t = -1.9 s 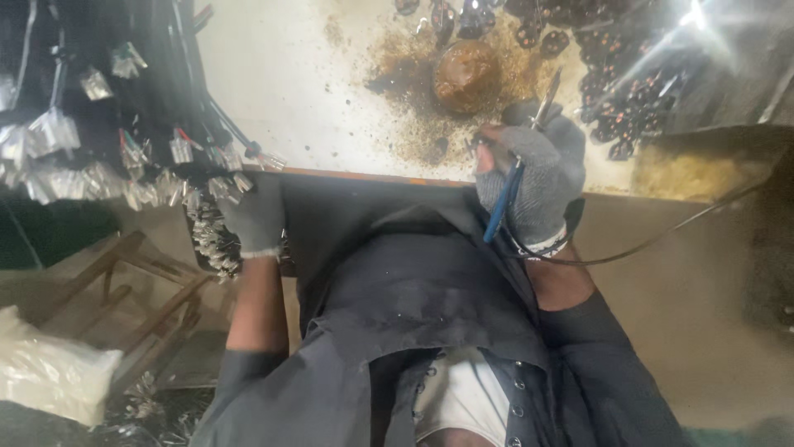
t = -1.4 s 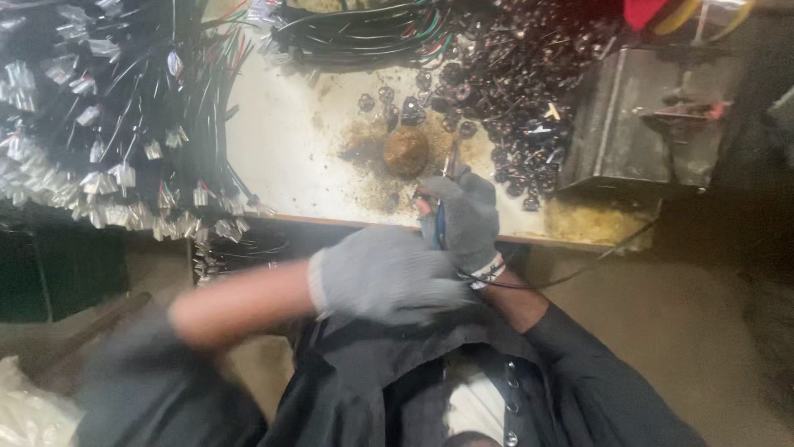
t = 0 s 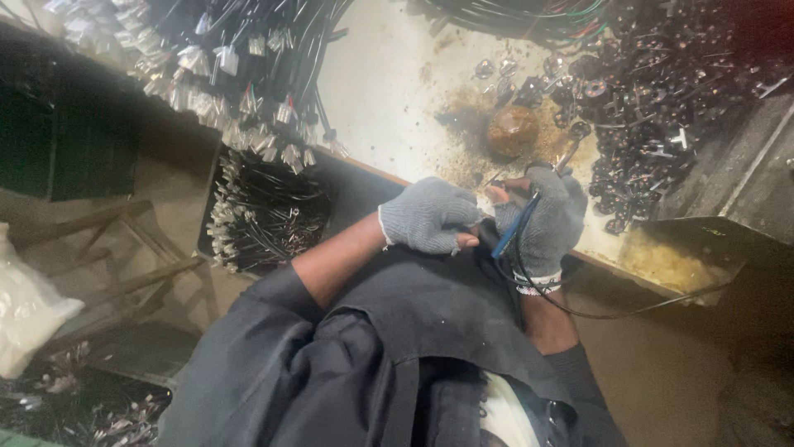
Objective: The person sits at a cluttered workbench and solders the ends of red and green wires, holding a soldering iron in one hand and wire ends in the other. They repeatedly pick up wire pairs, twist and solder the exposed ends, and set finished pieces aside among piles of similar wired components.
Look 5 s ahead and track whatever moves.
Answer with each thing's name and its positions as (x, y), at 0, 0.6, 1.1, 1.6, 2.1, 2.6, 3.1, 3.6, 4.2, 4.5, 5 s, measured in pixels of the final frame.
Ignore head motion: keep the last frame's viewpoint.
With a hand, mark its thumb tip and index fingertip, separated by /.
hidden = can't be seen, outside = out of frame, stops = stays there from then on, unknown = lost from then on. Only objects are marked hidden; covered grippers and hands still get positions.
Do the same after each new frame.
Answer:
blue-handled soldering iron: (536, 199) (534, 199) (534, 194) (532, 194) (530, 197) (568, 221) (594, 211) (548, 214) (540, 227) (547, 223) (550, 215)
black cable with red and green wires: hidden hidden hidden hidden hidden (482, 215) (472, 211) (481, 207) (474, 199) (458, 192) (469, 194)
left hand: (471, 245)/(467, 233) (469, 245)/(472, 234) (469, 248)/(463, 232) (455, 215)/(453, 207) (318, 63)/(315, 48) (453, 226)/(465, 213) (451, 218)/(457, 206) (460, 216)/(468, 201) (467, 208)/(455, 193) (477, 193)/(475, 177) (470, 195)/(469, 179)
right hand: (488, 192)/(515, 184) (489, 186)/(524, 177) (492, 181)/(527, 171) (488, 181)/(517, 172) (487, 181)/(512, 170) (512, 204)/(511, 204) (527, 202)/(529, 199) (489, 210)/(494, 206) (487, 211)/(492, 208) stops

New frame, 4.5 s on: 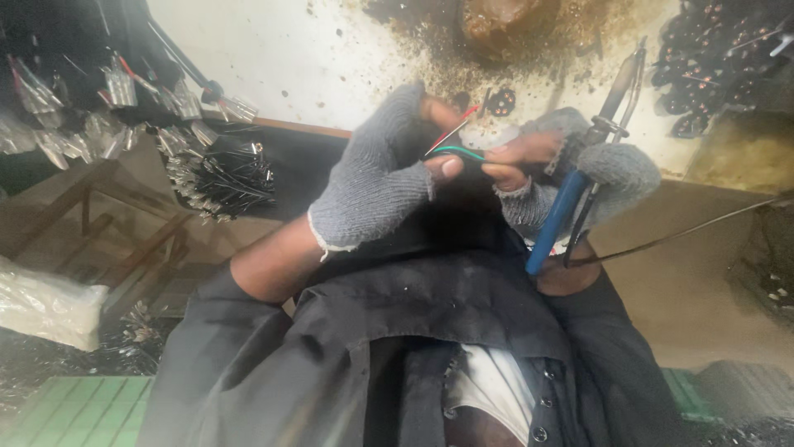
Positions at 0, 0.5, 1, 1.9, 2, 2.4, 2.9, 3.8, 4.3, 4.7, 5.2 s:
blue-handled soldering iron: (581, 171) (585, 150) (584, 162) (597, 144) (582, 136) (561, 138) (558, 138) (548, 187) (528, 201) (515, 199) (528, 194)
black cable with red and green wires: (432, 153) (451, 142) (457, 126) (415, 58) (416, 52) (421, 51) (414, 52) (466, 128) (467, 117) stops
small round black contact disc: (500, 102) (500, 102) (500, 102) (500, 102) (500, 102) (501, 101) (494, 98) (485, 108) stops
left hand: (460, 161)/(453, 129) (451, 148)/(445, 126) (460, 150)/(458, 140) (441, 68)/(426, 60) (444, 61)/(435, 53) (452, 58)/(439, 52) (449, 52)/(437, 56) (463, 144)/(454, 117) stops
right hand: (487, 170)/(498, 161) (484, 160)/(499, 155) (488, 155)/(506, 142) (529, 111)/(549, 106) (516, 107)/(537, 100) (504, 113)/(525, 108) (495, 113)/(520, 100) (507, 185)/(514, 167) (506, 185)/(510, 193) (513, 194)/(512, 199) (498, 189)/(508, 175)

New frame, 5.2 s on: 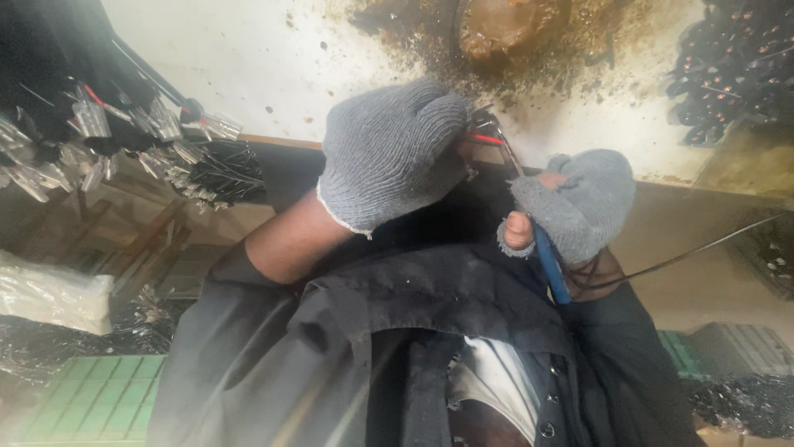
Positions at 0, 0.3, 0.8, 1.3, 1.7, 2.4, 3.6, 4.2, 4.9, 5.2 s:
blue-handled soldering iron: (530, 209) (521, 209) (521, 209) (617, 177) (582, 149) (600, 182) (615, 179) (607, 176) (593, 219) (533, 178)
black cable with red and green wires: (471, 137) (472, 136) (469, 137) (472, 136) (471, 143) (476, 175) (410, 86) (405, 68) (445, 201) (463, 184)
small round black contact disc: (484, 125) (484, 125) (484, 125) (484, 124) (482, 123) hidden outside outside (493, 173) (478, 181)
left hand: (461, 157)/(449, 131) (460, 157)/(453, 131) (457, 154)/(454, 130) (463, 140)/(450, 129) (461, 155)/(450, 133) (472, 185)/(465, 165) (448, 83)/(419, 89) (446, 65)/(427, 72) (477, 232)/(462, 221) (464, 208)/(452, 195)
right hand: (498, 203)/(509, 188) (503, 194)/(512, 179) (508, 185)/(517, 170) (545, 171)/(554, 153) (491, 159)/(501, 144) (510, 172)/(513, 163) (525, 140)/(543, 138) (516, 142)/(529, 135) (491, 188)/(515, 165) (485, 158)/(485, 146)

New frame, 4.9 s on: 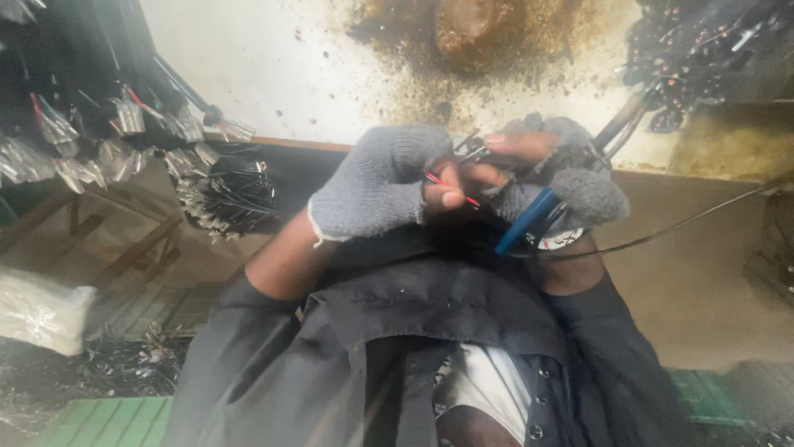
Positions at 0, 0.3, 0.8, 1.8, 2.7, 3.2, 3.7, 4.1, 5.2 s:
blue-handled soldering iron: (564, 184) (511, 157) (518, 143) (517, 148) (492, 197) (507, 198) (497, 201) (514, 206) (576, 118)
black cable with red and green wires: (432, 176) (448, 165) (441, 115) (446, 116) (440, 110) (440, 112) (441, 112) (447, 119) (446, 123)
small round black contact disc: (473, 149) (461, 162) (454, 111) (457, 113) (456, 107) (455, 109) (456, 109) (460, 114) (458, 117)
left hand: (461, 200)/(447, 193) (450, 185)/(437, 170) (447, 128)/(433, 126) (453, 117)/(437, 116) (446, 125)/(431, 112) (448, 121)/(432, 111) (452, 121)/(432, 114) (448, 122)/(435, 115) (453, 121)/(435, 123)
right hand: (472, 164)/(492, 142) (467, 142)/(466, 133) (465, 132)/(479, 103) (467, 157)/(480, 114) (488, 185)/(482, 193) (481, 192)/(496, 192) (489, 190)/(489, 192) (499, 193)/(503, 187) (504, 127)/(541, 96)

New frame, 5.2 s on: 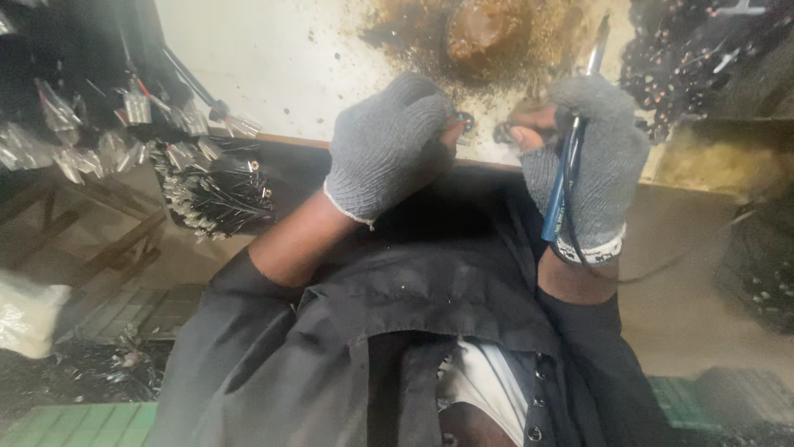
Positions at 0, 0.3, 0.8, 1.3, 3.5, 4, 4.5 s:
blue-handled soldering iron: (577, 127) (550, 145) (554, 134) (549, 157) (525, 167) (619, 241) (577, 223)
black cable with red and green wires: (452, 127) (451, 126) (398, 164) hidden hidden hidden hidden
black cable with red and green wires: hidden hidden hidden hidden hidden (449, 205) (470, 217)
small round black contact disc: (505, 133) (492, 135) (490, 122) (489, 138) (490, 115) stops
left hand: (459, 125)/(441, 126) (461, 120)/(449, 113) (370, 196)/(378, 168) (533, 11)/outside unknown
right hand: (510, 132)/(544, 104) (490, 125)/(511, 125) (497, 124)/(502, 121) (500, 139)/(510, 138) (496, 136)/(506, 133) (517, 231)/(525, 210) (489, 224)/(489, 214)

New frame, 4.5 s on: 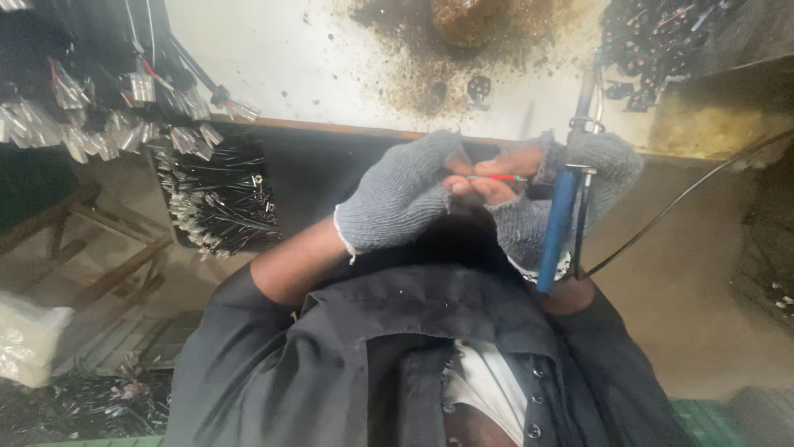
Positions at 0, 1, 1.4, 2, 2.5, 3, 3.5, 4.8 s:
blue-handled soldering iron: (569, 169) (569, 157) (561, 129) (555, 104) (522, 109) (519, 118) (560, 114) (502, 175)
black cable with red and green wires: (464, 176) (450, 161) (446, 141) (403, 31) (404, 35) (422, 107) (441, 101) (453, 100)
small round black contact disc: (479, 87) (479, 87) (479, 87) (479, 87) (477, 83) (461, 99) stops
left hand: (472, 184)/(463, 176) (462, 168)/(458, 167) (461, 152)/(446, 135) (423, 45)/(404, 31) (432, 36)/(401, 32) (430, 111)/(426, 101) (446, 113)/(438, 89) (447, 115)/(439, 94)
right hand: (482, 179)/(482, 172) (475, 173)/(494, 164) (481, 152)/(493, 149) (493, 78)/(508, 82) (482, 87)/(479, 73) (461, 107)/(481, 97) (519, 119)/(521, 101) (488, 164)/(494, 170)

